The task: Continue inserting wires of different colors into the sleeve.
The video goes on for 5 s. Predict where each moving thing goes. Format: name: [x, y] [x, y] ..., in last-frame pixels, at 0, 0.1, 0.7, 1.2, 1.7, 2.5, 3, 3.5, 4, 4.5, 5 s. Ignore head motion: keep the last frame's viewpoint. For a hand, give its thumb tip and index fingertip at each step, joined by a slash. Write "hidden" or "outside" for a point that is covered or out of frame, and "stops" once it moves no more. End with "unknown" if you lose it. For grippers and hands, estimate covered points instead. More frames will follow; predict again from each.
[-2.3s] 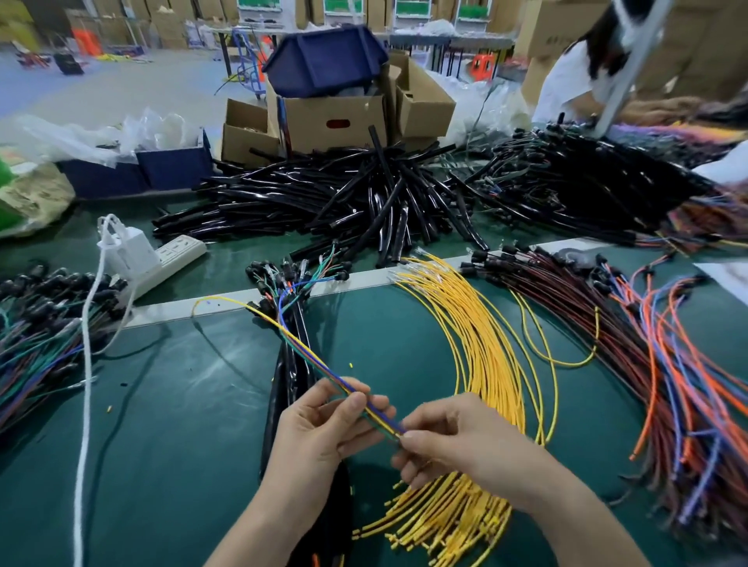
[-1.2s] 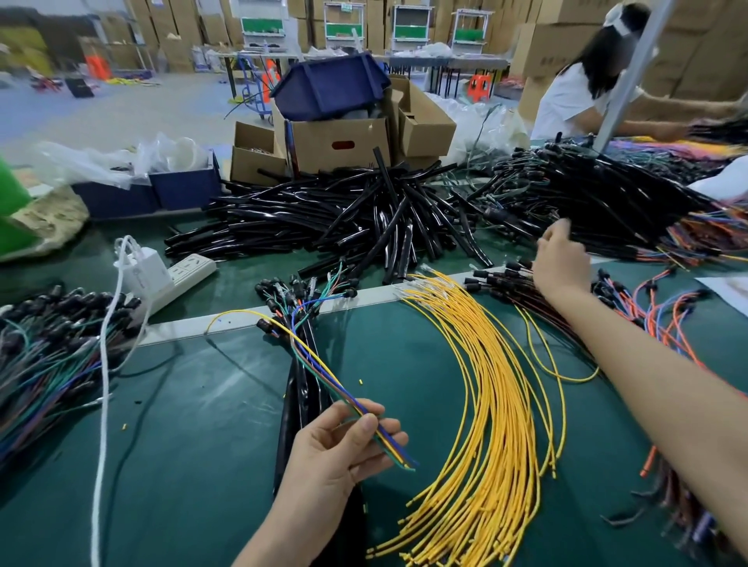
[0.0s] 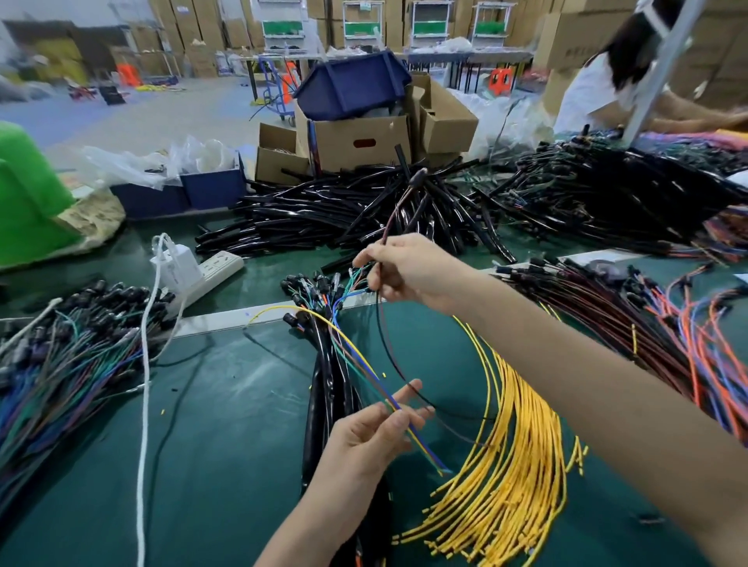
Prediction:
yellow, blue and green wire bundle: [362, 369] [363, 368] [319, 359] [325, 361] [332, 362] [328, 361] [334, 361] [331, 360] [334, 359] [349, 355] [334, 356]
red and black wire pair: [381, 327] [376, 344] [340, 375] [337, 363] [336, 358] [335, 363] [341, 362] [338, 362] [339, 361] [355, 356] [340, 358]
orange and blue wire pair: hidden hidden hidden hidden hidden hidden [698, 368] [658, 171] [463, 254] [489, 280] [399, 346]
left hand: [412, 408]/[427, 418] [411, 410]/[429, 418] [353, 388]/[372, 381] [377, 397]/[394, 390] [384, 399]/[393, 385] [377, 409]/[403, 406] [384, 411]/[407, 410] [388, 413]/[410, 409] [397, 411]/[414, 403] [416, 420]/[431, 422] [407, 407]/[420, 422]
right hand: [368, 251]/[357, 265] [355, 272]/[345, 286] [450, 417]/[430, 406] [428, 396]/[422, 404] [419, 416]/[412, 424] [661, 313]/[663, 310] [661, 314]/[667, 310] outside [514, 100]/[506, 117] [497, 54]/[481, 99] [383, 314]/[376, 339]

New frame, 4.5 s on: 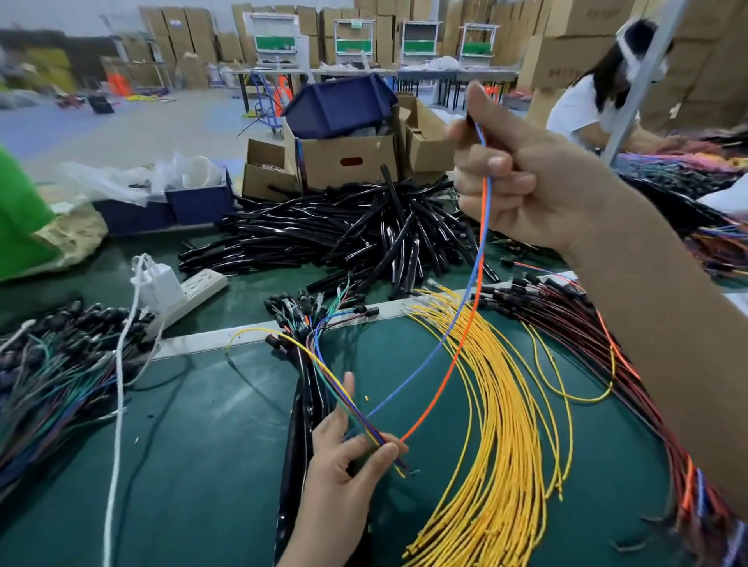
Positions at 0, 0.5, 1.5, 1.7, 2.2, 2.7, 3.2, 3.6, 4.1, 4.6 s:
yellow, blue and green wire bundle: [330, 381] [314, 384] [331, 363] [335, 363] [336, 373] [355, 396] [406, 387] [433, 390] [434, 384] [465, 386]
red and black wire pair: [335, 382] [320, 385] [336, 366] [339, 366] [341, 376] [358, 406] [414, 386] [440, 386] [441, 381] [471, 383]
orange and blue wire pair: [465, 310] [379, 372] [439, 351] [443, 349] [431, 362] [393, 383] [424, 384] [446, 385] [447, 380] [477, 384]
left hand: [397, 447]/[411, 450] [386, 435]/[399, 451] [368, 399]/[378, 416] [371, 403]/[386, 424] [375, 421]/[388, 439] [374, 473]/[391, 496] [329, 456]/[322, 475] [333, 440]/[333, 401] [342, 423]/[356, 409] [364, 408]/[378, 405]
right hand: [468, 95]/[453, 138] [364, 339]/[357, 363] [418, 379]/[408, 392] [418, 375]/[411, 392] [410, 392]/[408, 406] [365, 448]/[399, 456] [304, 472]/[282, 415] [365, 434]/[358, 411] [367, 432]/[362, 418] [381, 412]/[378, 402]

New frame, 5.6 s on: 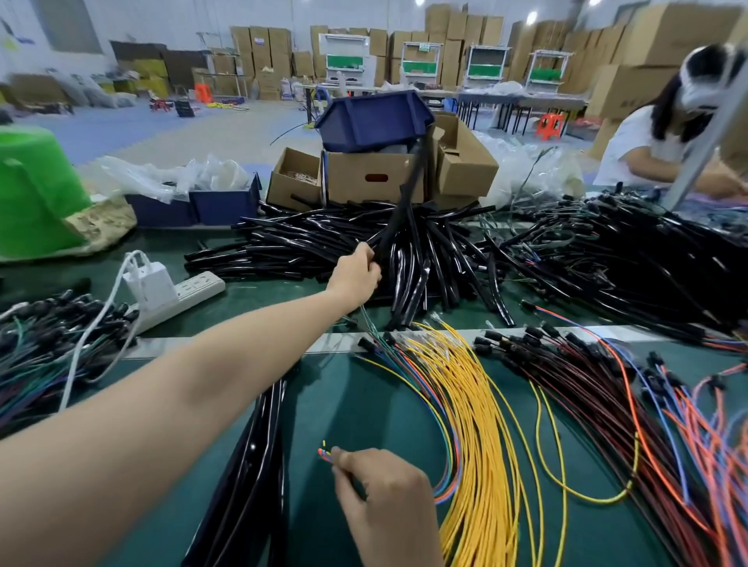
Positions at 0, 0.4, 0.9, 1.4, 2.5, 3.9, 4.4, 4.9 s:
yellow, blue and green wire bundle: [444, 438] [444, 446] [434, 457] [434, 452] [422, 445] [419, 469] [354, 490] [315, 442]
red and black wire pair: [451, 437] [450, 444] [439, 454] [439, 450] [428, 443] [425, 467] [353, 494] [318, 444]
orange and blue wire pair: [457, 442] [455, 449] [444, 460] [446, 455] [434, 448] [430, 471] [351, 500] [318, 448]
black sleeve: [403, 205] [257, 245] [184, 490] [163, 500] [156, 507] [155, 550] [262, 516] [246, 495]
left hand: [372, 265]/[373, 260] [297, 283]/[286, 284] [224, 534]/outside [322, 533]/[338, 474] [310, 462]/[314, 468] [345, 504]/[350, 506] [302, 514]/[268, 545] [271, 465]/[239, 518]
right hand: [327, 482]/[331, 472] [344, 456]/[341, 445] [324, 478]/[321, 471] [343, 457]/[339, 453] [325, 467]/[313, 455] [349, 476]/[329, 466] [356, 426]/[354, 436] [325, 376]/[325, 397]

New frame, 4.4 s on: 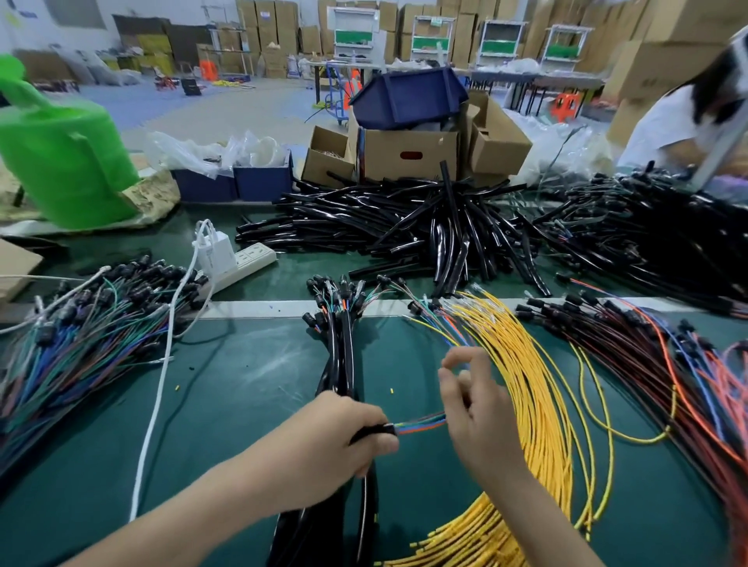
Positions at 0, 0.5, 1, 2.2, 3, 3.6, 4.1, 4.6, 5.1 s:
yellow, blue and green wire bundle: [439, 417] [397, 382] [382, 377] [393, 380] hidden hidden hidden hidden hidden
red and black wire pair: [439, 421] [400, 384] [384, 378] [393, 378] hidden hidden hidden hidden hidden
orange and blue wire pair: [438, 426] [401, 387] [387, 375] [391, 377] hidden hidden hidden hidden hidden
black sleeve: [368, 434] [361, 411] [353, 383] [196, 482] [372, 419] [345, 443] [397, 407] [414, 436] [398, 471]
bunch of black-sleeved wire harnesses: [335, 392] [335, 392] [335, 392] [335, 392] [335, 392] [335, 392] [335, 392] [335, 392] [303, 431]
left hand: [401, 433]/[376, 455] [377, 391]/[359, 429] [368, 377]/[352, 415] [331, 408]/[333, 436] unknown
right hand: [437, 367]/[438, 374] [401, 327]/[406, 344] [395, 315]/[390, 346] [375, 368]/[391, 359] [377, 456]/[378, 378] [457, 368]/[488, 382] [436, 300]/[408, 287] [405, 363]/[401, 325] [339, 422]/[353, 379]

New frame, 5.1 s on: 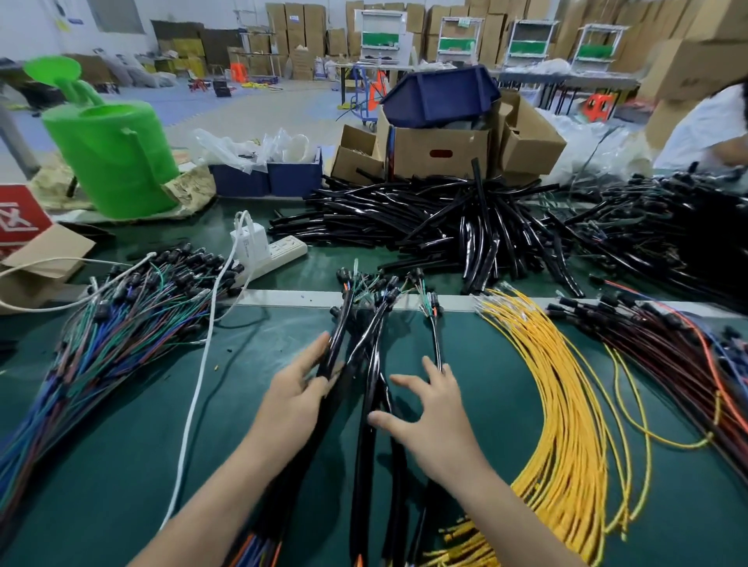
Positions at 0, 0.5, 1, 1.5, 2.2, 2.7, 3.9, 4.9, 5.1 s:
bunch of black-sleeved wire harnesses: [337, 415] [338, 405] [356, 414] [364, 419] [369, 419] [346, 413] stops
blue, green and brown wire bundle: hidden hidden hidden hidden hidden [114, 338] [3, 262] [259, 482] [224, 493]
left hand: [322, 382]/[337, 331] [327, 376]/[343, 354] [351, 422]/[341, 355] [363, 425]/[364, 365] [355, 421]/[363, 367] [133, 374]/[126, 326] outside [296, 502]/[300, 476] [238, 499]/[240, 496]
right hand: [370, 409]/[384, 369] [422, 420]/[381, 393] [413, 408]/[393, 398] [414, 401]/[399, 387] [375, 423]/[370, 377] [370, 427]/[367, 381] [377, 421]/[371, 381] [404, 423]/[352, 401] [389, 433]/[343, 416]

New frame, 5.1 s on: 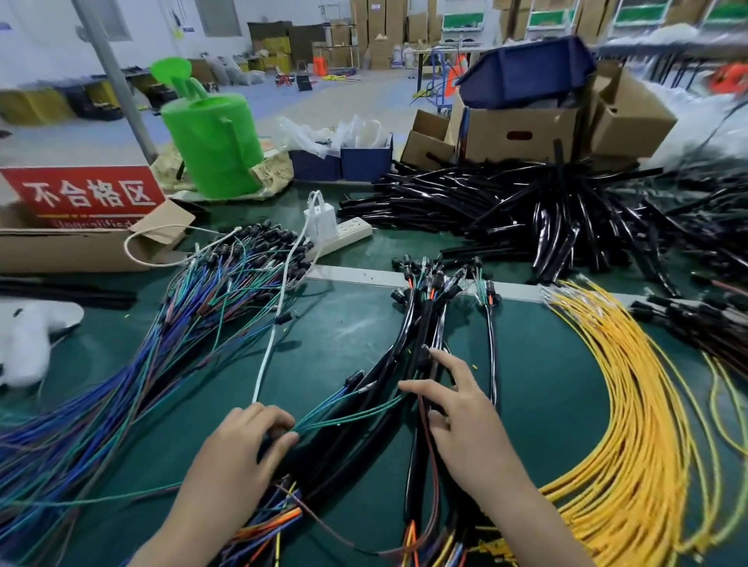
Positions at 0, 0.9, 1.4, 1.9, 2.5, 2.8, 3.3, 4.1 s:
blue, green and brown wire bundle: [286, 435] [369, 416] [378, 401] [456, 368] [476, 327] [460, 317] [459, 320] [481, 316]
single yellow wire: hidden hidden hidden hidden hidden [613, 378] [559, 323] [499, 312]
left hand: [297, 443]/[299, 439] [367, 437]/[359, 431] [368, 408]/[384, 395] [388, 419]/[415, 428] [464, 389]/[491, 383] [462, 360]/[486, 345] [460, 365]/[473, 373] [473, 375]/[498, 382]
right hand: [439, 409]/[395, 385] [471, 358]/[465, 352] [441, 402]/[435, 455] [495, 287]/[485, 310] [598, 338]/[605, 337] [605, 322]/[603, 325] [551, 203]/[546, 217] [518, 229]/[510, 228]

